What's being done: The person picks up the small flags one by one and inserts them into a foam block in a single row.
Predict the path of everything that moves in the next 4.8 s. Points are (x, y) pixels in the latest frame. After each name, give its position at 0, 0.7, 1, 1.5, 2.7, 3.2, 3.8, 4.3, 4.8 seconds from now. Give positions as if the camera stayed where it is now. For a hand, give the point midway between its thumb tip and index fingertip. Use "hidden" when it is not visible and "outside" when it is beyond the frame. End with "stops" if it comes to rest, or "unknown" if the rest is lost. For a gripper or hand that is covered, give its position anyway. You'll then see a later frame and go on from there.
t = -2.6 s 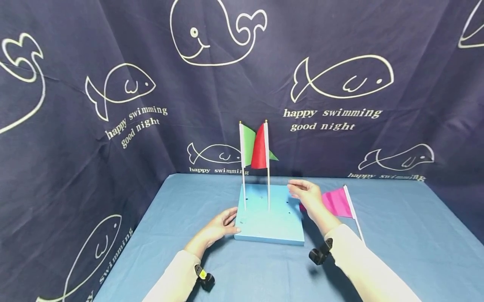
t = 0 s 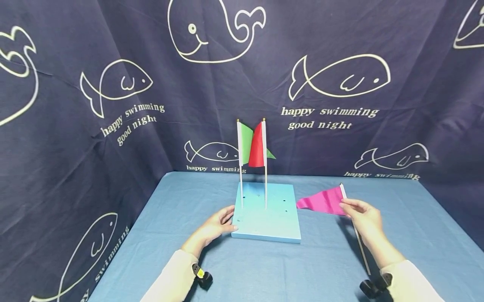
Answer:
pink pennant flag on white stick: (335, 203) (335, 203) (335, 203) (335, 203) (340, 201) (338, 200) (338, 194) (338, 190) (335, 180)
right hand: (344, 203) (358, 217) (359, 221) (360, 226) (364, 227) (363, 225) (357, 220) (354, 216) (346, 206)

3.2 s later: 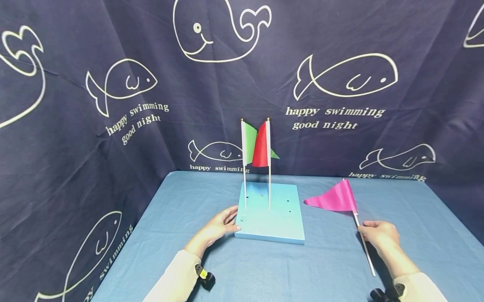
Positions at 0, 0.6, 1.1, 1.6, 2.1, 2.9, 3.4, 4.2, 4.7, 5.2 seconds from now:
pink pennant flag on white stick: (343, 200) (343, 195) (343, 191) (340, 181) (331, 168) (321, 160) (311, 157) (301, 154) (299, 156) (296, 158)
right hand: (368, 227) (362, 221) (359, 217) (351, 207) (337, 194) (325, 186) (317, 183) (307, 177) (304, 178) (302, 179)

